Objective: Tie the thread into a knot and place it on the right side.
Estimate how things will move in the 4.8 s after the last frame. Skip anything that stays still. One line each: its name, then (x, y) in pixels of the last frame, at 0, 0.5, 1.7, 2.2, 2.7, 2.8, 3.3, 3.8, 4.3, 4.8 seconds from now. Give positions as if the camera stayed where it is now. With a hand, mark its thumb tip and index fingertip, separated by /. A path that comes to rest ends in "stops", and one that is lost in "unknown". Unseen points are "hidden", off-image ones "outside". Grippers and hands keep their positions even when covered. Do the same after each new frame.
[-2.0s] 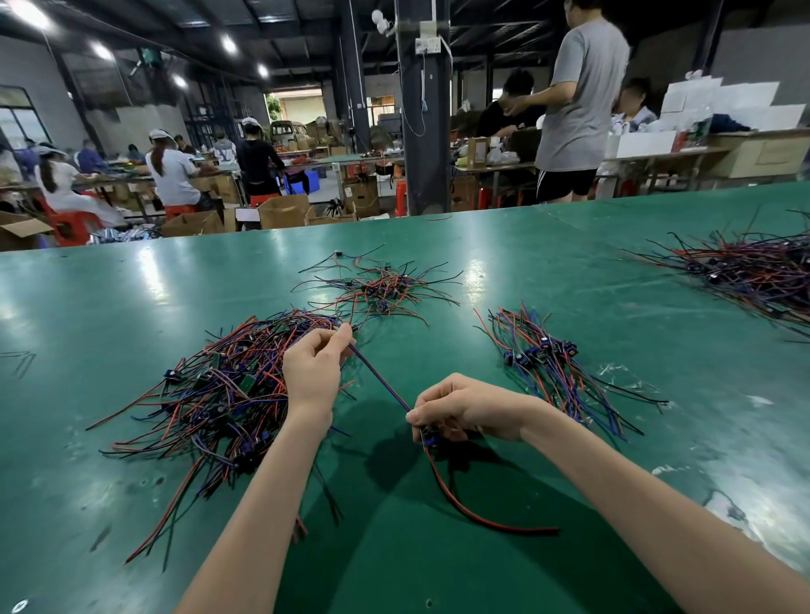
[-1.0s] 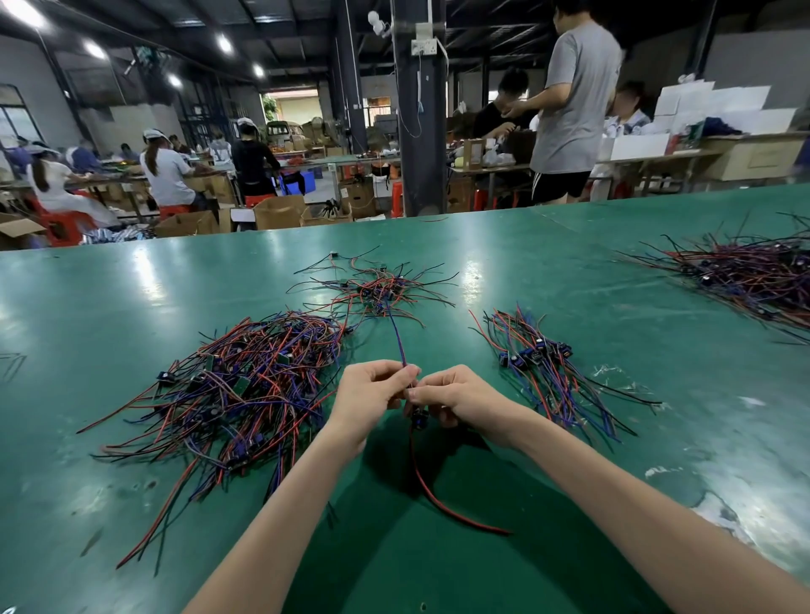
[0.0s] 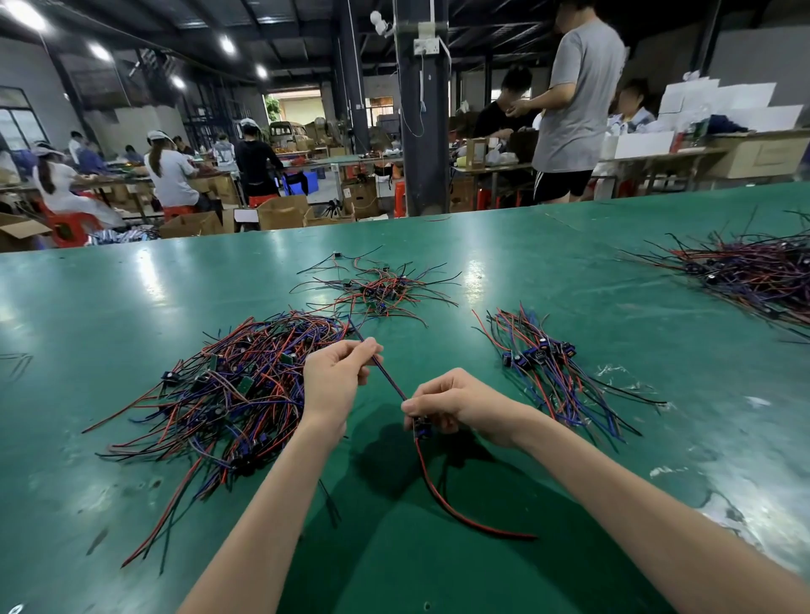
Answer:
small black module with red, black and blue wires: (420, 428) (422, 445) (434, 367) (410, 354) (407, 348) (407, 348) (405, 349) (401, 345) (383, 340) (378, 338)
left hand: (374, 340)/(382, 350) (350, 332)/(363, 336) (432, 384)/(442, 391) (410, 370)/(422, 372) (411, 364)/(421, 366) (412, 362)/(421, 365) (409, 364)/(420, 364) (405, 360)/(415, 362) (389, 355)/(397, 355) (384, 353)/(393, 354)
right hand: (400, 408)/(406, 425) (399, 427)/(406, 441) (437, 346)/(432, 365) (409, 392)/(416, 398) (407, 400)/(409, 405) (406, 400)/(410, 406) (396, 414)/(411, 414) (396, 406)/(409, 415) (389, 426)/(394, 433) (384, 436)/(381, 433)

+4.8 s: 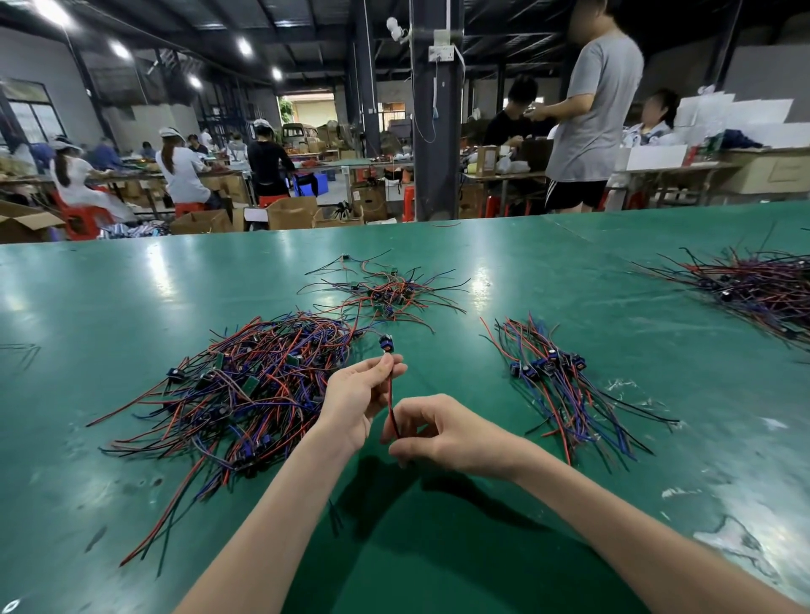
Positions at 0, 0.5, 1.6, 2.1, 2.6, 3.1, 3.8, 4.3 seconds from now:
small black module with red, black and blue wires: (386, 343) (377, 341) (414, 346) (439, 360) (511, 329) (539, 353) hidden hidden
left hand: (391, 358)/(400, 360) (383, 354)/(393, 356) (421, 361)/(429, 362) (443, 372)/(453, 381) (492, 428)/(500, 433) (502, 444)/(513, 454) (390, 357)/(395, 360) (311, 359)/(286, 348)
right hand: (389, 444)/(386, 440) (396, 439)/(379, 428) (410, 397)/(413, 413) (430, 357)/(432, 379) (509, 325)/(504, 332) (532, 349)/(540, 359) (528, 355)/(535, 334) (462, 377)/(458, 354)

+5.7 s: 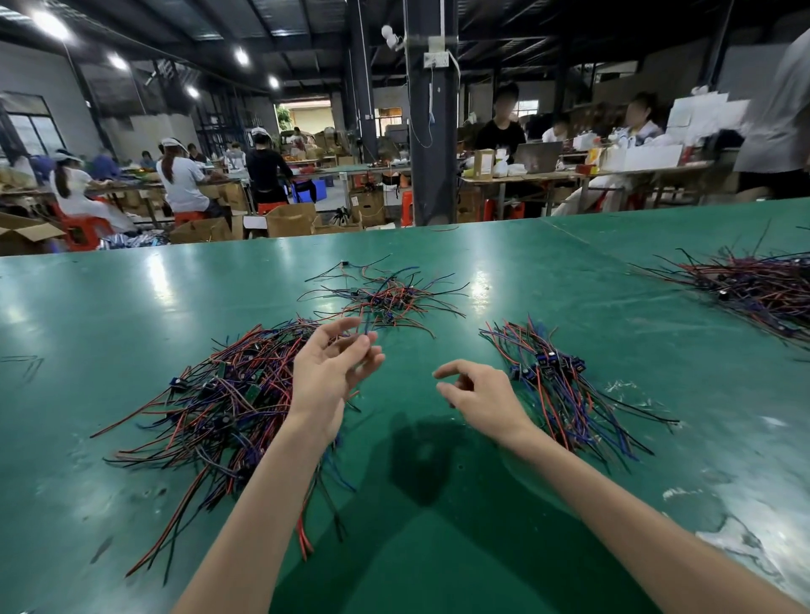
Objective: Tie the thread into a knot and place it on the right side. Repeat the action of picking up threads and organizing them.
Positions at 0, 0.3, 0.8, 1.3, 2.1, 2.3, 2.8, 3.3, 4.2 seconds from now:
short blue wire scrap: (367, 324) (399, 368) hidden hidden hidden hidden hidden hidden hidden
small black module with red, black and blue wires: hidden hidden hidden hidden (317, 306) (377, 302) (443, 367) (451, 378) (447, 423)
left hand: (366, 342)/(360, 325) (402, 374)/(390, 363) (358, 288)/(363, 282) (292, 364)/(297, 341) (330, 283)/(333, 284) (371, 294)/(381, 302) (440, 365)/(458, 365) unknown
right hand: (442, 383)/(435, 377) (440, 383)/(430, 380) (443, 395)/(430, 392) (439, 397)/(428, 396) (440, 397)/(428, 396) (442, 392)/(431, 393) (442, 355)/(435, 360) (448, 360)/(440, 372) (427, 404)/(432, 413)

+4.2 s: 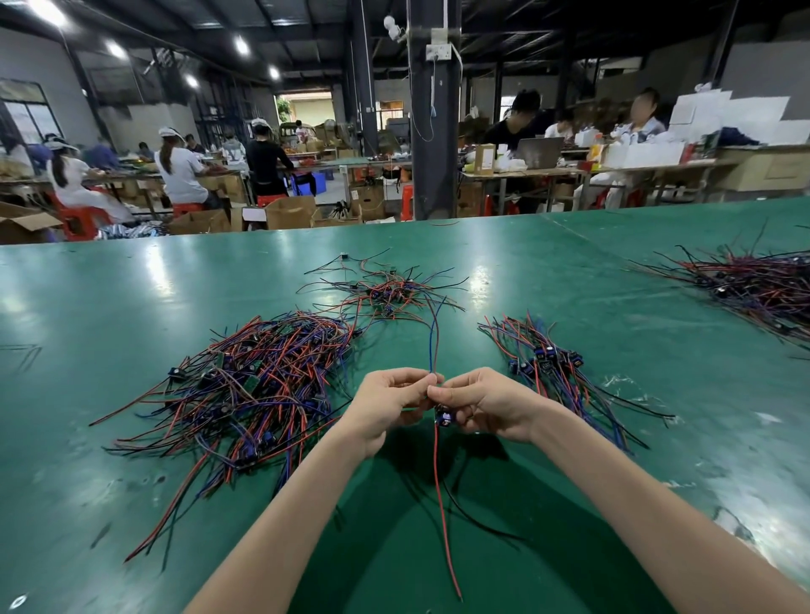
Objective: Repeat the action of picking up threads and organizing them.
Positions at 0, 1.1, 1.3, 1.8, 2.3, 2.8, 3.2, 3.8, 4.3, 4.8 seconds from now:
small black module with red, black and blue wires: (444, 415) (438, 425) (444, 423) (444, 424) (448, 421) (449, 418) (451, 420) (451, 426) (444, 434) (431, 438)
left hand: (437, 379)/(443, 381) (402, 351)/(396, 363) (402, 351)/(396, 362) (404, 347)/(399, 358) (398, 337)/(394, 351) (406, 340)/(400, 353) (396, 334)/(389, 346) (428, 346)/(417, 363) (363, 322)/(364, 336) (371, 341)/(366, 359)
right hand: (424, 397)/(430, 405) (417, 410)/(432, 412) (426, 409)/(435, 414) (422, 407)/(448, 410) (427, 407)/(443, 416) (429, 404)/(443, 415) (429, 406)/(443, 416) (431, 410)/(445, 418) (418, 422)/(437, 427) (405, 420)/(420, 430)

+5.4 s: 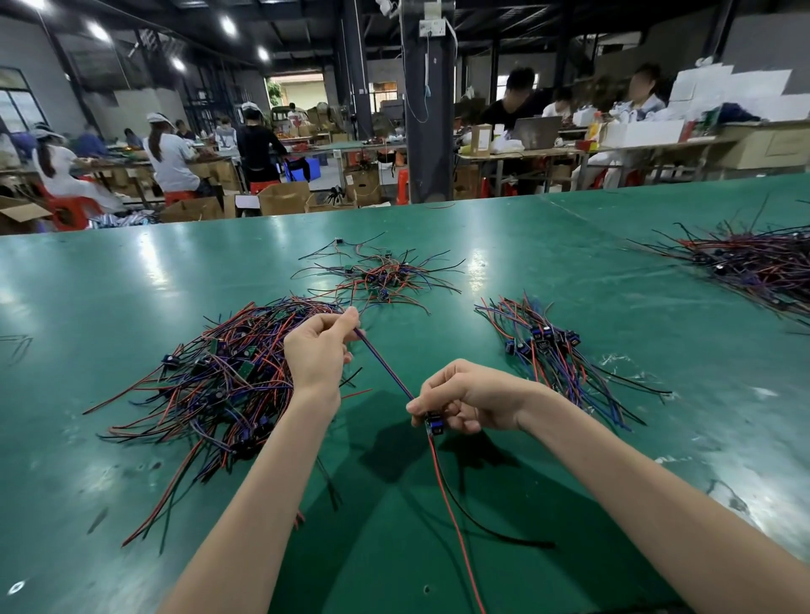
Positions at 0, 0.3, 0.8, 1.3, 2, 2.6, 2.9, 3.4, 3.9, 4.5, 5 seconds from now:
small black module with red, black and blue wires: (435, 423) (429, 412) (449, 361) (416, 334) (415, 332) (405, 331) (396, 322) (371, 315) (367, 314) (357, 313) (349, 310)
left hand: (354, 309)/(353, 324) (366, 303)/(368, 315) (447, 369)/(449, 373) (420, 343)/(422, 351) (418, 342)/(422, 349) (411, 341)/(411, 348) (402, 331)/(402, 341) (376, 323)/(378, 329) (374, 320)/(375, 326) (363, 319)/(364, 325) (356, 318)/(357, 322)
right hand: (407, 411)/(426, 419) (404, 394)/(421, 401) (435, 337)/(438, 350) (421, 369)/(419, 375) (408, 377)/(403, 380) (409, 378)/(401, 389) (411, 384)/(400, 392) (414, 394)/(401, 405) (416, 397)/(401, 408) (416, 403)/(400, 416) (421, 404)/(399, 412)

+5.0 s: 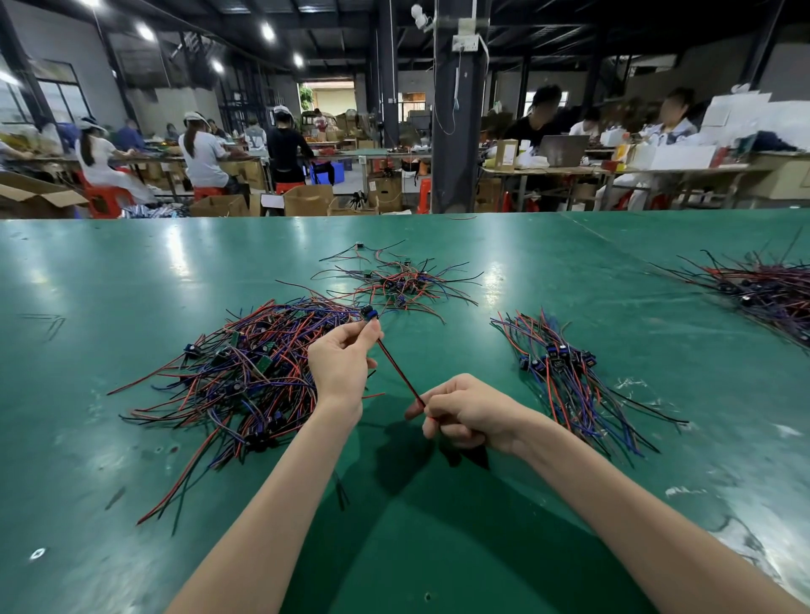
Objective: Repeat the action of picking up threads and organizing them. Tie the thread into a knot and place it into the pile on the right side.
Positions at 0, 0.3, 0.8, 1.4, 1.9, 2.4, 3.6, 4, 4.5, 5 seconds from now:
small black module with red, black and blue wires: (368, 314) (366, 312) (367, 312) (424, 329) (366, 312) (347, 308) (416, 326) (457, 336) (541, 364) hidden
left hand: (374, 323)/(375, 327) (372, 322)/(372, 326) (373, 320)/(373, 324) (428, 340)/(427, 346) (374, 319)/(373, 325) (358, 315)/(358, 320) (421, 337)/(422, 343) (446, 354)/(454, 351) (452, 376)/(464, 373) (335, 352)/(341, 320)
right hand: (432, 413)/(410, 419) (433, 418)/(409, 425) (437, 421)/(414, 430) (430, 365)/(427, 376) (405, 407)/(408, 413) (407, 396)/(395, 395) (424, 375)/(423, 389) (449, 364)/(457, 367) (548, 368)/(550, 376) (547, 360)/(553, 351)

